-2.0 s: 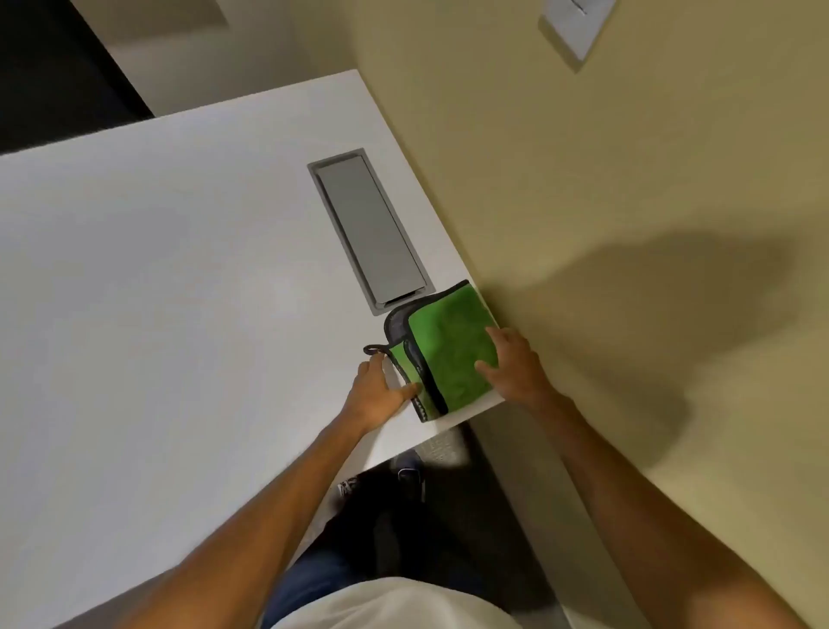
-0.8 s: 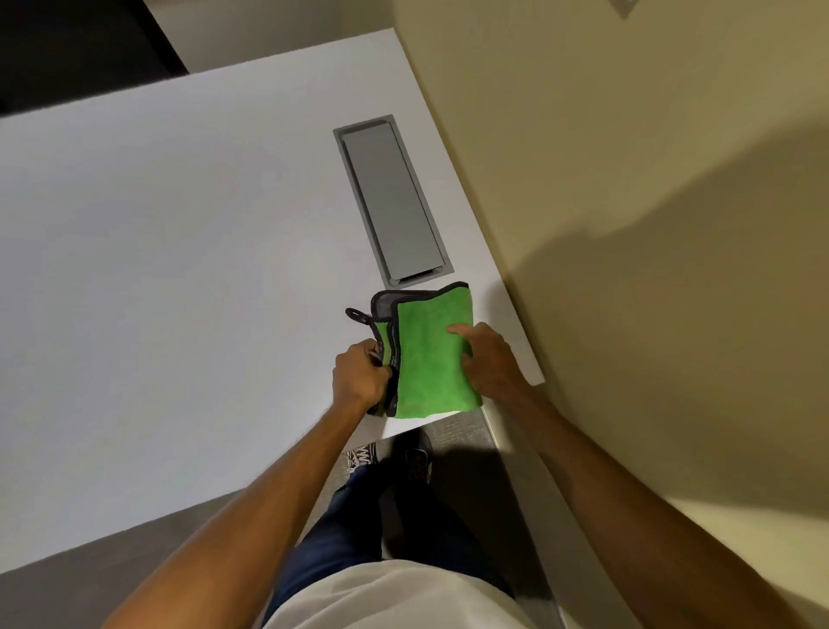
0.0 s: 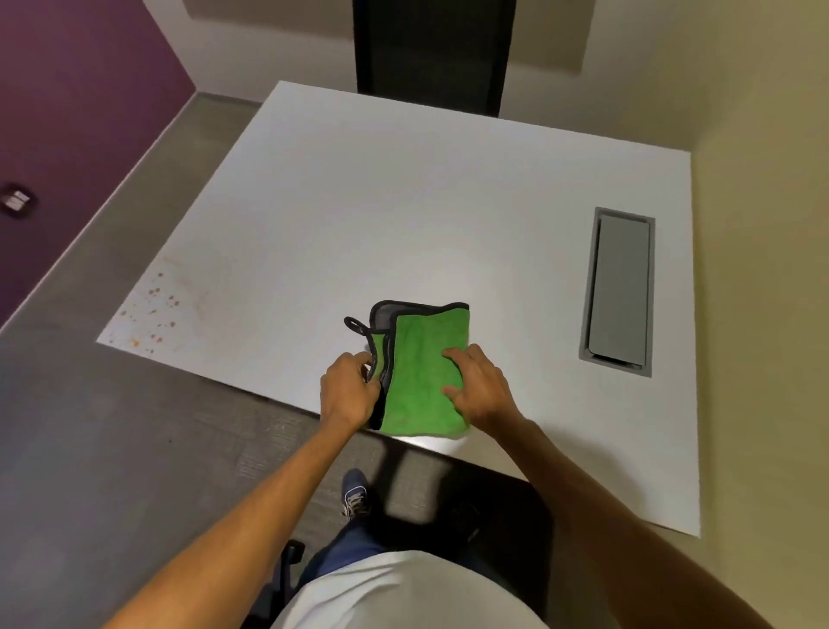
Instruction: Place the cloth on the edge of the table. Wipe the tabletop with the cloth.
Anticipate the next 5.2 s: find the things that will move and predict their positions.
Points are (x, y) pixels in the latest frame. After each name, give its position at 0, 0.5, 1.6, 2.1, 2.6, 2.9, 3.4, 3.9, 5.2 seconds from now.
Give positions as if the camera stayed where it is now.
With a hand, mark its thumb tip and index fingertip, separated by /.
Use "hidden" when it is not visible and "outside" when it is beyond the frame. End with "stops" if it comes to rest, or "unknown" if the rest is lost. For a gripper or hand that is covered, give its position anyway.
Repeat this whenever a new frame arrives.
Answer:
green cloth with black trim: (418, 368) (270, 358) (209, 322) (207, 324) (215, 323) (220, 326) (214, 306) (204, 298) (190, 275)
left hand: (375, 377)/(377, 375) (224, 377)/(224, 370) (179, 331)/(166, 308) (240, 350)/(229, 308) (241, 334)/(234, 303) (239, 329)/(239, 316) (223, 319)/(225, 298) (236, 305)/(218, 302) (205, 259)/(191, 256)
right hand: (442, 390)/(446, 352) (294, 367)/(299, 340) (242, 318)/(244, 296) (235, 314)/(240, 300) (272, 316)/(285, 293) (271, 313)/(286, 291) (274, 314)/(287, 290) stops

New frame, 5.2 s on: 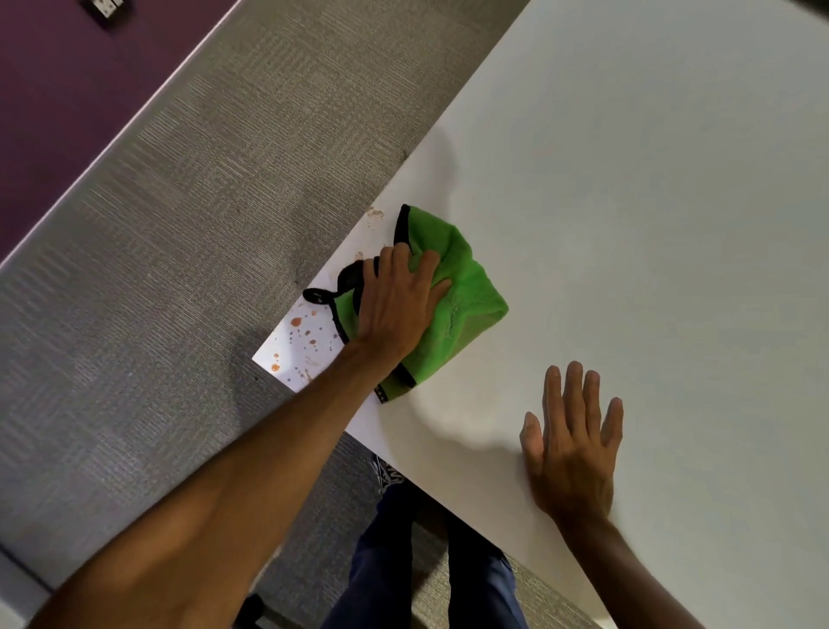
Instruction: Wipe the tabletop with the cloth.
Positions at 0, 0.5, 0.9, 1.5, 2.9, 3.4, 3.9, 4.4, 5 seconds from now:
green cloth with black trim: (414, 298) (408, 249) (421, 287) (427, 309) (369, 307) (372, 334) (374, 279) (370, 312) (371, 305)
left hand: (446, 277)/(422, 262) (441, 242)/(411, 214) (453, 271)/(433, 251) (454, 292)/(426, 278) (384, 276)/(361, 270) (383, 300)/(362, 298) (392, 236)/(370, 229) (393, 304)/(360, 272) (435, 336)/(419, 278)
right hand: (539, 416)/(565, 375) (538, 418)/(565, 378) (538, 418)/(565, 375) (538, 416)/(566, 376) (541, 418)/(567, 379) (492, 335)/(518, 292) stops

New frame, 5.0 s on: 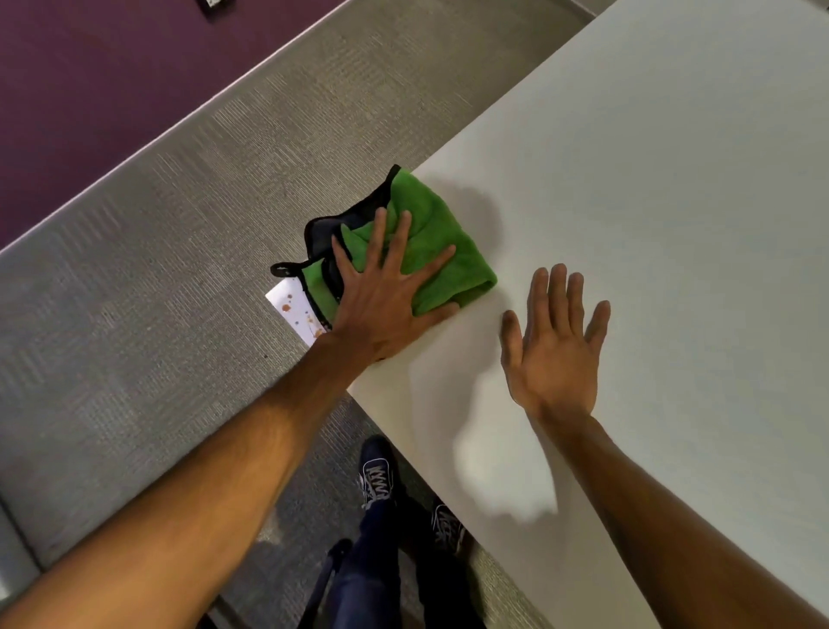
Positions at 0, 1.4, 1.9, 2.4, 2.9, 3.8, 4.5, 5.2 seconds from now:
green cloth with black trim: (395, 257) (379, 308) (380, 244) (359, 285) (363, 260) (385, 256) (399, 212) (364, 312)
left hand: (456, 302)/(450, 239) (416, 311)/(414, 265) (418, 239)/(407, 206) (398, 272)/(383, 238) (400, 261)/(391, 226) (430, 266)/(419, 235) (441, 203)/(427, 175) (410, 316)/(402, 276)

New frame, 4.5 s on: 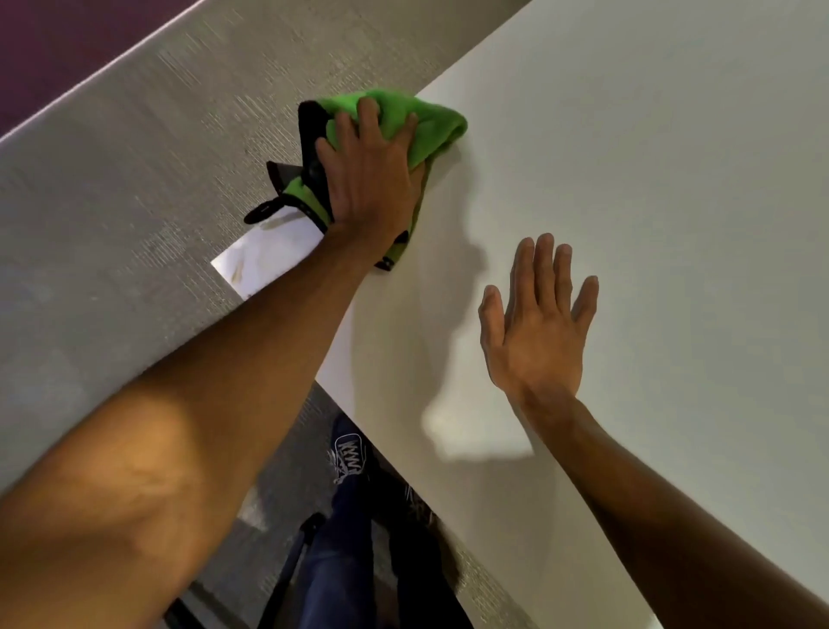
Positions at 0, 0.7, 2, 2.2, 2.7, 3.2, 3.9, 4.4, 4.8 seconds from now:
green cloth with black trim: (369, 169) (329, 283) (308, 253) (308, 232) (282, 314) (280, 222) (259, 246) (383, 139) (276, 233)
left hand: (417, 159)/(403, 126) (381, 289)/(372, 243) (351, 246)/(341, 206) (346, 221)/(337, 195) (321, 300)/(301, 259) (328, 200)/(307, 174) (294, 259)/(306, 216) (423, 144)/(435, 110) (317, 245)/(328, 203)

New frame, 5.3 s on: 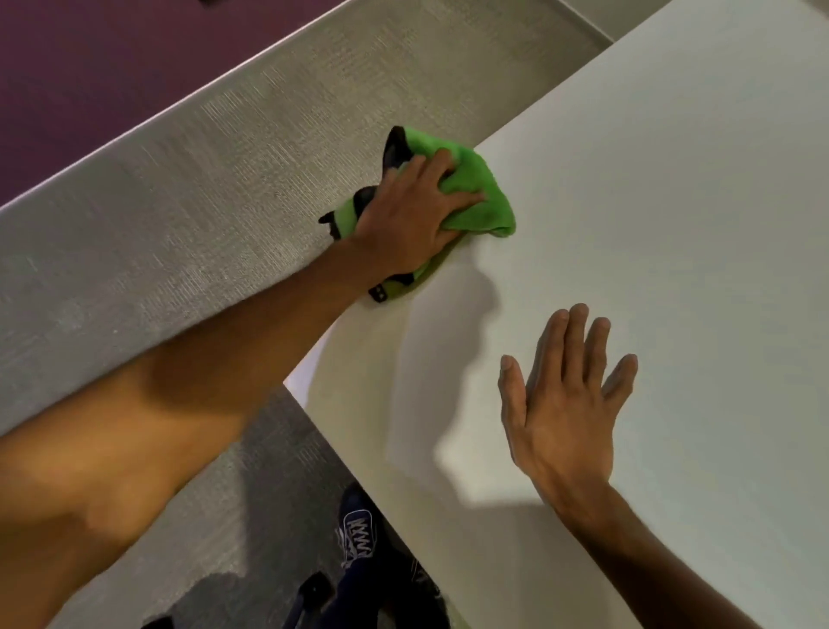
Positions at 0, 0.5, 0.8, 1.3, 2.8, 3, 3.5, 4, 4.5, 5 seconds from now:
green cloth with black trim: (422, 208) (293, 313) (335, 275) (443, 278) (429, 293) (416, 255) (446, 316) (426, 397) (299, 303) (194, 402)
left hand: (461, 223)/(478, 188) (333, 325)/(352, 283) (380, 290)/(396, 253) (491, 313)/(512, 275) (480, 307)/(496, 266) (471, 258)/(470, 220) (493, 339)/(515, 297) (471, 425)/(487, 366) (335, 277)/(316, 244) (178, 381)/(192, 377)
right hand: (517, 362)/(569, 321) (515, 362)/(565, 319) (518, 361)/(568, 321) (520, 360)/(570, 320) (586, 336)/(600, 296) (567, 335)/(594, 280) (585, 330)/(598, 280) (586, 332)/(598, 282) (582, 334)/(595, 285) (355, 299)/(354, 238)

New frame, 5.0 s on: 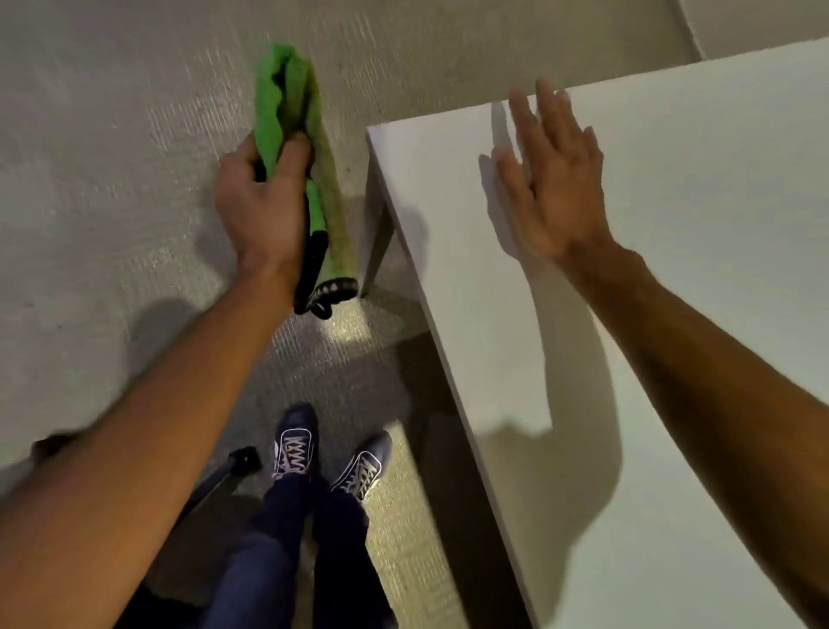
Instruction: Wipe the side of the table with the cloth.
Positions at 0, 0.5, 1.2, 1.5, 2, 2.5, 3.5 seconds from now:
green cloth with black trim: (298, 182) (313, 254) (403, 288) (372, 161) (399, 276) (371, 163) (372, 142)
left hand: (303, 145)/(299, 157) (298, 215)/(311, 228) (391, 248)/(389, 241) (353, 136)/(354, 144) (388, 238)/(390, 244) (353, 138)/(358, 149) (353, 114)/(340, 106)

